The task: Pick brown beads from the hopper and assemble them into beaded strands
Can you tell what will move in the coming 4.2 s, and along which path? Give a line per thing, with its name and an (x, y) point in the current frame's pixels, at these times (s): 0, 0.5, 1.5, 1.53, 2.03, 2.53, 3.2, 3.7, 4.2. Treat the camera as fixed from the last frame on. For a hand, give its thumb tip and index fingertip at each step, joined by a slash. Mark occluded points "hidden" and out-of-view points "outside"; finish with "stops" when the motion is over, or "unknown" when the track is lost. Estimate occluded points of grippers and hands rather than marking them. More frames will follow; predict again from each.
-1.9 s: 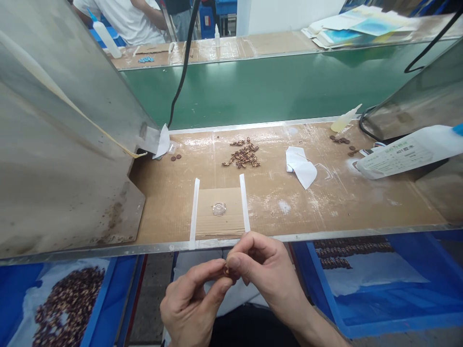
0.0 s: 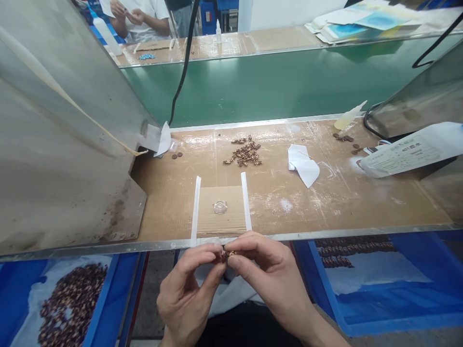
brown bead with copper ornament: (225, 255) (224, 262) (229, 265) (229, 265) (226, 253) (225, 251) (235, 248) (341, 255) hidden
left hand: (218, 262)/(215, 260) (218, 269)/(231, 271) (224, 273)/(238, 282) (224, 273)/(238, 282) (222, 262)/(231, 275) (224, 255)/(220, 270) (230, 246)/(228, 266) unknown
right hand: (227, 258)/(224, 256) (229, 260)/(224, 264) (233, 263)/(230, 269) (232, 263)/(230, 269) (230, 250)/(231, 256) (227, 250)/(228, 257) (237, 248)/(238, 249) (352, 249)/(338, 249) (346, 250)/(352, 252)

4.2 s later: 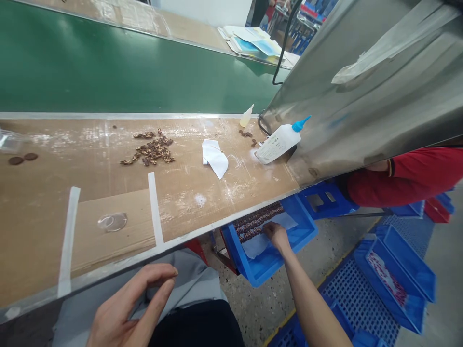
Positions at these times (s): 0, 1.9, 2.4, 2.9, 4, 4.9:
small copper ornament: hidden hidden hidden hidden (137, 203) (88, 243)

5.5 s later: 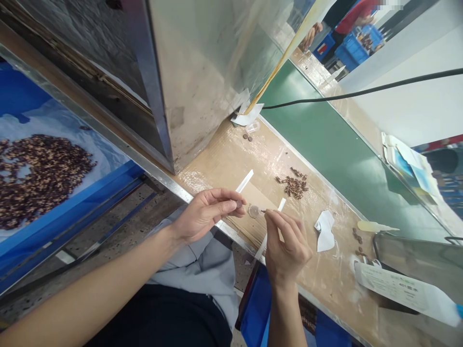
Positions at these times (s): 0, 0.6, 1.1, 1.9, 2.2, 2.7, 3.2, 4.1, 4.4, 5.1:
round brown bead: (239, 205) (239, 206) (240, 205) (242, 209) (251, 218) (260, 229) (262, 235) stops
small copper ornament: (263, 211) (263, 210) (263, 214) (274, 219) (283, 230) (280, 234) (275, 238) (271, 236) stops
left hand: (240, 204)/(243, 200) (239, 205)/(243, 201) (240, 205)/(243, 200) (242, 206)/(244, 205) (252, 216)/(253, 213) (262, 227)/(259, 226) (267, 232)/(259, 230) (267, 232)/(258, 228) (265, 232)/(257, 228) (273, 230)/(262, 227)
right hand: (271, 215)/(265, 213) (271, 214)/(265, 213) (271, 219)/(266, 217) (279, 222)/(276, 221) (288, 235)/(290, 234) (286, 237)/(285, 237) (282, 238)/(282, 239) (276, 237)/(276, 236) (274, 238)/(277, 238) (272, 240)/(275, 239)

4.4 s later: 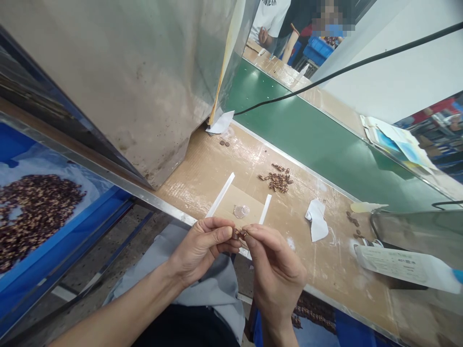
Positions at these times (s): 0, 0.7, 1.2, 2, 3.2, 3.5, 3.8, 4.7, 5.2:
round brown bead: (236, 233) (236, 231) (236, 231) (236, 233) (244, 235) (251, 238) (253, 242) (259, 239) (296, 262)
small copper ornament: (242, 233) (242, 232) (239, 231) (241, 233) (247, 233) (250, 234) (252, 235) (259, 238) (296, 261)
left hand: (236, 230)/(233, 228) (240, 227)/(236, 226) (238, 226)/(232, 226) (231, 233)/(228, 256) (245, 225)/(226, 248) (253, 234)/(230, 250) (252, 237)/(228, 248) (259, 237)/(243, 248) (280, 259)/(263, 284)
right hand: (249, 235)/(247, 234) (248, 237)/(246, 235) (246, 238)/(242, 236) (247, 239)/(247, 236) (252, 233)/(251, 234) (254, 232)/(255, 229) (255, 234)/(255, 231) (265, 231)/(264, 233) (303, 260)/(302, 262)

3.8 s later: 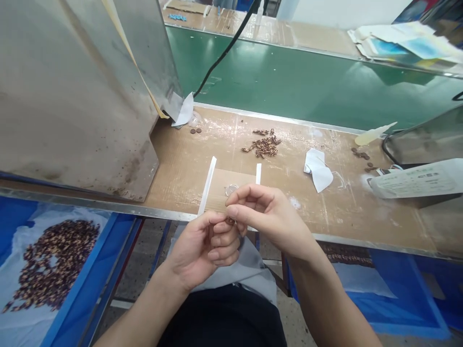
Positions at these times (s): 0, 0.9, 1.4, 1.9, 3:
round brown bead: (230, 220) (234, 215) (285, 222) hidden hidden
small copper ornament: (227, 214) (235, 214) (285, 221) hidden hidden
left hand: (231, 215)/(213, 233) (237, 213)/(224, 229) (268, 226)/(261, 253) (272, 235)/(255, 254) (271, 237)/(256, 257)
right hand: (218, 213)/(229, 209) (228, 207)/(241, 207) (292, 218)/(292, 220) (343, 258)/(349, 263) (331, 259)/(335, 263)

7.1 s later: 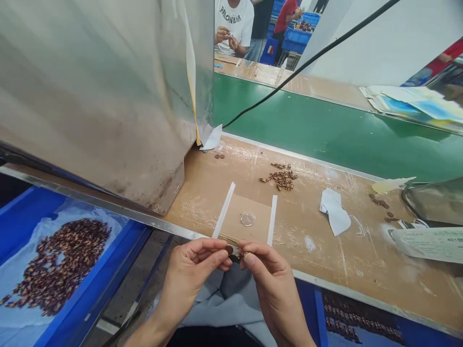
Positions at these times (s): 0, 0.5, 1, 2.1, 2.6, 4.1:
round brown bead: (229, 250) (232, 258) (232, 265) (224, 217) (222, 215) (230, 225)
small copper ornament: (242, 255) (237, 260) (261, 247) (249, 220) (247, 220) (252, 216)
left hand: (231, 252)/(227, 248) (234, 264)/(237, 254) (237, 270)/(238, 259) (222, 215)/(227, 211) (220, 214)/(225, 210) (228, 226)/(232, 222)
right hand: (245, 256)/(244, 252) (242, 254)/(237, 255) (269, 244)/(263, 243) (256, 222)/(250, 220) (256, 222)/(247, 222) (261, 217)/(254, 216)

